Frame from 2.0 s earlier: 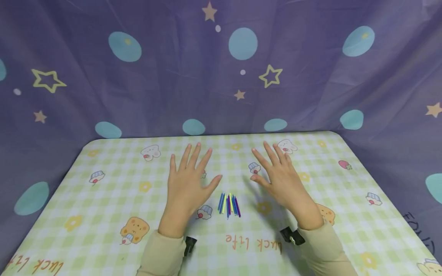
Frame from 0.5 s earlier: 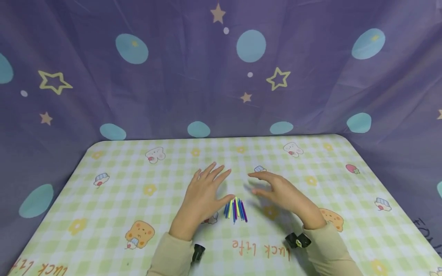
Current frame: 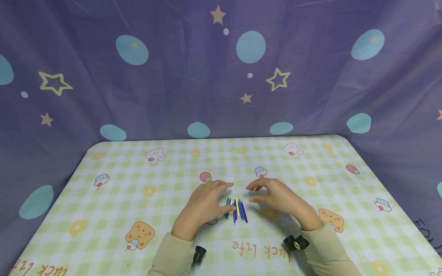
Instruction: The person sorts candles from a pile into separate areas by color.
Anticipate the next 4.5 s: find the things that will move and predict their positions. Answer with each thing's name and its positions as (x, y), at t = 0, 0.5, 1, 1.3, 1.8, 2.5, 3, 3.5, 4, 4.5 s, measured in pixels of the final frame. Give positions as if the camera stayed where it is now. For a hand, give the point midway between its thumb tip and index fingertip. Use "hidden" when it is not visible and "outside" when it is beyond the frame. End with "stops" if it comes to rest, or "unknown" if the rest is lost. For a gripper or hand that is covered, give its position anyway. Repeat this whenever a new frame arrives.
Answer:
purple candle: (244, 212) (244, 212) (245, 212) (244, 212) (244, 210) (246, 206) (249, 200) (247, 190) (241, 174) (244, 164)
left hand: (229, 196) (230, 203) stops
right hand: (243, 195) (240, 202) (240, 210) (239, 211) (239, 210) (241, 209) (246, 204) (244, 191) (237, 175) (239, 165)

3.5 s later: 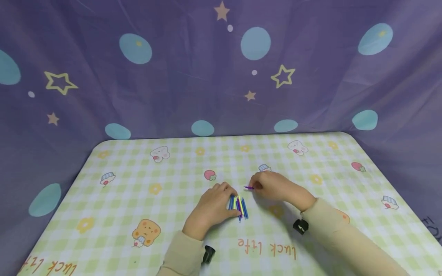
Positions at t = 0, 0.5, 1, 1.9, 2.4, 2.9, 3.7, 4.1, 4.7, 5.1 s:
purple candle: (251, 188) (246, 172) (249, 162) stops
left hand: (233, 205) (234, 204) (234, 204) (234, 204) (233, 204) (233, 204) (231, 204) (229, 204) (223, 201) (222, 200)
right hand: (248, 189) (242, 173) (243, 163) (248, 168) (247, 185) (241, 202) (235, 209) (235, 208) (235, 211) (235, 212)

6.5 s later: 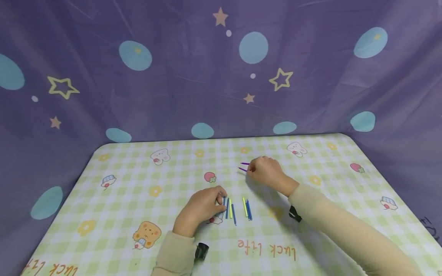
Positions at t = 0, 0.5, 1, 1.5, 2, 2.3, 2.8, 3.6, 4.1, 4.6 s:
blue candle: (224, 202) (224, 202) (224, 202) (223, 200) (224, 200) (224, 199) (226, 200) (220, 170) (211, 161) (208, 162)
left hand: (221, 202) (221, 203) (221, 202) (218, 200) (218, 202) (216, 202) (214, 204) (212, 173) (203, 163) (200, 163)
right hand: (244, 173) (247, 166) (246, 165) (246, 171) (244, 196) (245, 202) stops

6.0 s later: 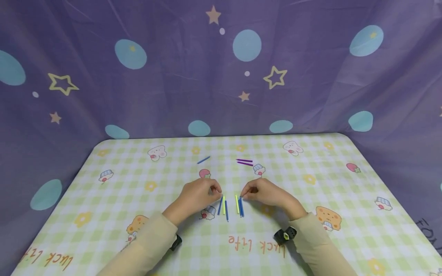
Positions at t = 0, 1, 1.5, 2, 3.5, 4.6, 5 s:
blue candle: (220, 205) (220, 199) (216, 194) (214, 184) (210, 161) stops
left hand: (216, 194) (211, 201) (208, 194) (208, 184) (206, 159) (223, 193) (223, 203)

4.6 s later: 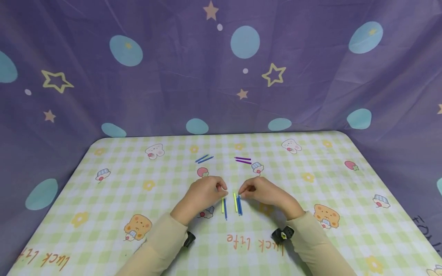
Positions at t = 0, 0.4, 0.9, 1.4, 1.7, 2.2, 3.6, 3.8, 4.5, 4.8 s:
blue candle: (226, 209) (225, 209) (226, 209) (226, 209) (225, 206) (224, 204) (207, 171) (206, 165) (210, 160) (210, 160)
left hand: (222, 192) (221, 202) (220, 207) (220, 210) (217, 211) (214, 212) (201, 173) (200, 167) (204, 160) (204, 160)

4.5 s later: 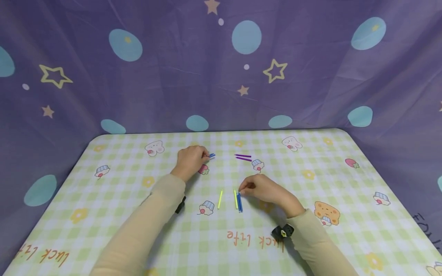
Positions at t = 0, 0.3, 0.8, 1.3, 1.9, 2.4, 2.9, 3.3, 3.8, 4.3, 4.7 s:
blue candle: (240, 202) (240, 202) (240, 202) (241, 203) (241, 202) (242, 197) (242, 193) (242, 190) (233, 175) (216, 166) (212, 163)
left hand: (204, 157) (204, 158) (206, 160) (210, 167) (208, 176) (203, 176) (201, 175) stops
right hand: (235, 192) (235, 192) (235, 192) (236, 197) (235, 199) (237, 198) (240, 196) (240, 195) (229, 178) (213, 166) (208, 163)

